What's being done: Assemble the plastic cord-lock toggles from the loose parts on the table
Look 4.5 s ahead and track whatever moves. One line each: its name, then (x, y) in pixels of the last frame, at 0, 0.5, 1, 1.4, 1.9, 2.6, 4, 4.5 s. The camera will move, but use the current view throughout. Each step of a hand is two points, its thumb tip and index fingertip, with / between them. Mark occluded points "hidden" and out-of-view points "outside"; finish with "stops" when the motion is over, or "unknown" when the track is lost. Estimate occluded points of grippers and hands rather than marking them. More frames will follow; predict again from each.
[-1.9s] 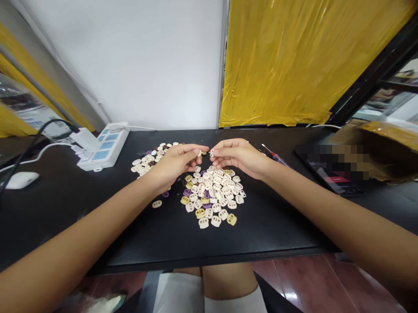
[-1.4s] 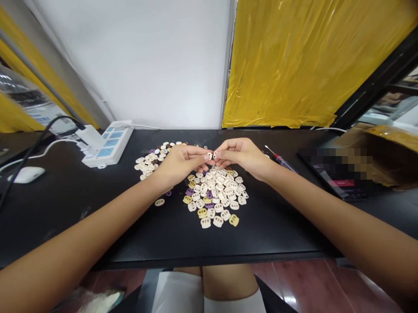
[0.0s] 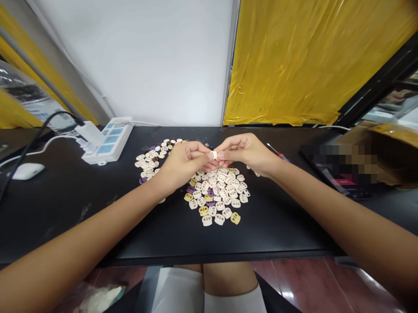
left hand: (219, 158)/(214, 159) (213, 162)/(214, 168) (173, 147)/(179, 146) (157, 155)/(169, 150) (157, 157)/(166, 154) (165, 161)/(167, 160) (212, 152)/(214, 150) (213, 155)/(215, 153)
right hand: (212, 160)/(213, 156) (262, 141)/(260, 142) (258, 153)/(265, 158) (258, 155)/(264, 157) (253, 151)/(266, 152) (232, 144)/(234, 145) (211, 158)/(218, 156) (211, 163)/(217, 158)

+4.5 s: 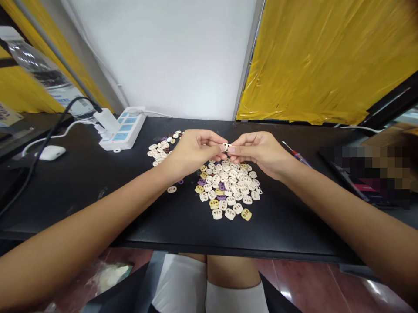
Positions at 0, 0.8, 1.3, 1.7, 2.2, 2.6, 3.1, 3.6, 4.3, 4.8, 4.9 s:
left hand: (227, 148)/(229, 146) (233, 151)/(236, 148) (226, 154)/(231, 154) (201, 137)/(200, 139) (203, 143)/(202, 145) (204, 146)/(204, 148) (209, 152)/(209, 154) (236, 156)/(236, 166) (232, 149)/(231, 154) (231, 152)/(227, 156) (230, 153)/(226, 156)
right hand: (225, 155)/(231, 151) (230, 153)/(236, 153) (267, 141)/(281, 144) (283, 154)/(288, 157) (277, 145)/(275, 147) (266, 155)/(261, 158) (262, 159)/(267, 157) (243, 161)/(240, 164) (229, 156)/(235, 142) (227, 166)/(231, 159) (228, 167)/(231, 160)

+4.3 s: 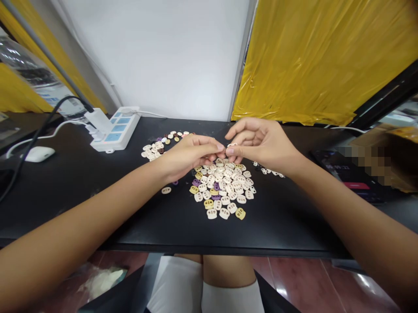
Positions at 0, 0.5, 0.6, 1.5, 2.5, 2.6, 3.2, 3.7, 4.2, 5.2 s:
small cream cord-lock plunger: hidden (230, 154) (230, 155) (224, 153) (222, 151) (222, 152) (221, 151) (222, 147) (228, 142) (226, 145)
left hand: (226, 149)/(225, 155) (225, 153)/(221, 156) (224, 154)/(221, 157) (218, 150)/(218, 154) (217, 149)/(217, 154) (217, 150)/(218, 154) (217, 151)/(217, 155) (220, 138)/(218, 151) (166, 148)/(175, 147) (177, 153)/(180, 152)
right hand: (222, 156)/(229, 143) (222, 166)/(225, 159) (223, 167)/(226, 160) (221, 158)/(222, 166) (219, 156)/(224, 158) (218, 157)/(223, 159) (216, 156)/(223, 158) (219, 151)/(222, 149) (226, 142)/(229, 143) (224, 147)/(227, 143)

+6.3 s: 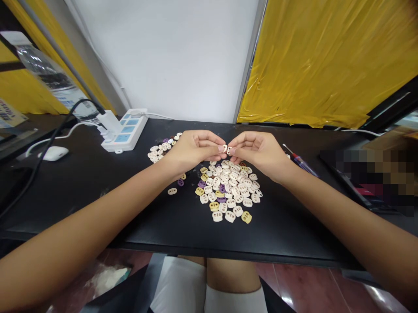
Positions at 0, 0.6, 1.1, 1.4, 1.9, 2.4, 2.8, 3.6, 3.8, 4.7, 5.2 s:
cream oval cord-lock housing: (225, 149) (226, 152) (222, 145) (193, 138) hidden hidden hidden hidden hidden hidden hidden
cream oval cord-lock housing: hidden hidden hidden hidden hidden hidden hidden (223, 151) (224, 153) (231, 155) (228, 151)
left hand: (225, 148)/(225, 146) (230, 152)/(227, 150) (226, 145)/(223, 143) (194, 142)/(195, 140) (161, 158)/(166, 161) (166, 159)/(173, 160) (181, 152)/(185, 152) (224, 154)/(226, 148) (225, 155)/(226, 150) (232, 156)/(232, 153) (232, 151)/(230, 148)
right hand: (222, 154)/(230, 149) (222, 156)/(235, 150) (225, 151)/(237, 144) (230, 147)/(238, 140) (229, 150)/(226, 140) (228, 150)/(226, 142) (228, 150)/(226, 145) (227, 154)/(227, 143) (226, 156)/(227, 145) (229, 158)/(243, 145) (228, 157)/(243, 143)

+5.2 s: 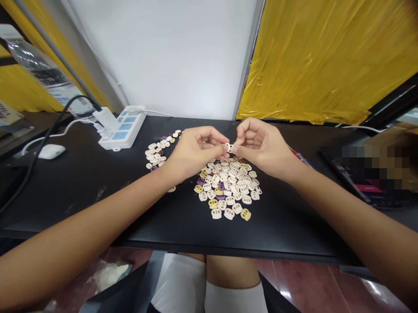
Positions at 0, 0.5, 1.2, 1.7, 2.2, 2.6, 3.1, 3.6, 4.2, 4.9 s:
small cream cord-lock plunger: hidden hidden hidden hidden hidden hidden hidden hidden (246, 137) (232, 148)
left hand: (231, 148)/(229, 145) (229, 150)/(228, 147) (230, 144)/(230, 141) (230, 149)/(231, 147) (232, 147)/(234, 144) (231, 147)/(233, 145) (226, 152)/(229, 155) (170, 144)/(174, 142) (184, 147)/(187, 145) (229, 150)/(230, 146)
right hand: (227, 154)/(242, 140) (222, 159)/(241, 146) (226, 145)/(247, 138) (224, 154)/(246, 142) (232, 148)/(240, 139) (242, 134)/(243, 136) (255, 141)/(252, 140) (253, 140)/(252, 144) (243, 129)/(248, 138) (228, 140)/(233, 139)

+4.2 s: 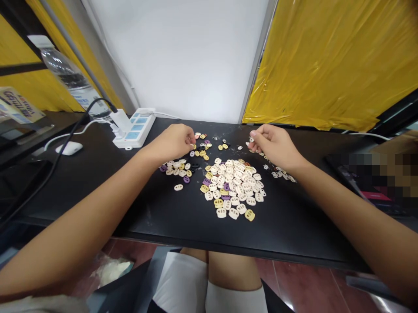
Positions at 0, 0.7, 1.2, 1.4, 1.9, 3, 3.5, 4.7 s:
small cream cord-lock plunger: (251, 140) (239, 151) (238, 154) (238, 154) (245, 144) (233, 148) stops
left hand: (191, 148)/(194, 147) (235, 152)/(236, 149) (236, 156)/(237, 151) (236, 154)/(238, 150) (183, 142)/(184, 138) (228, 157)/(230, 149) (229, 156)/(229, 146) (233, 153)/(230, 141)
right hand: (249, 133)/(254, 141) (234, 143)/(239, 142) (235, 147)/(239, 143) (235, 146)/(240, 142) (241, 133)/(252, 130) (230, 151)/(235, 143) (231, 147)/(240, 143) (233, 148)/(233, 149)

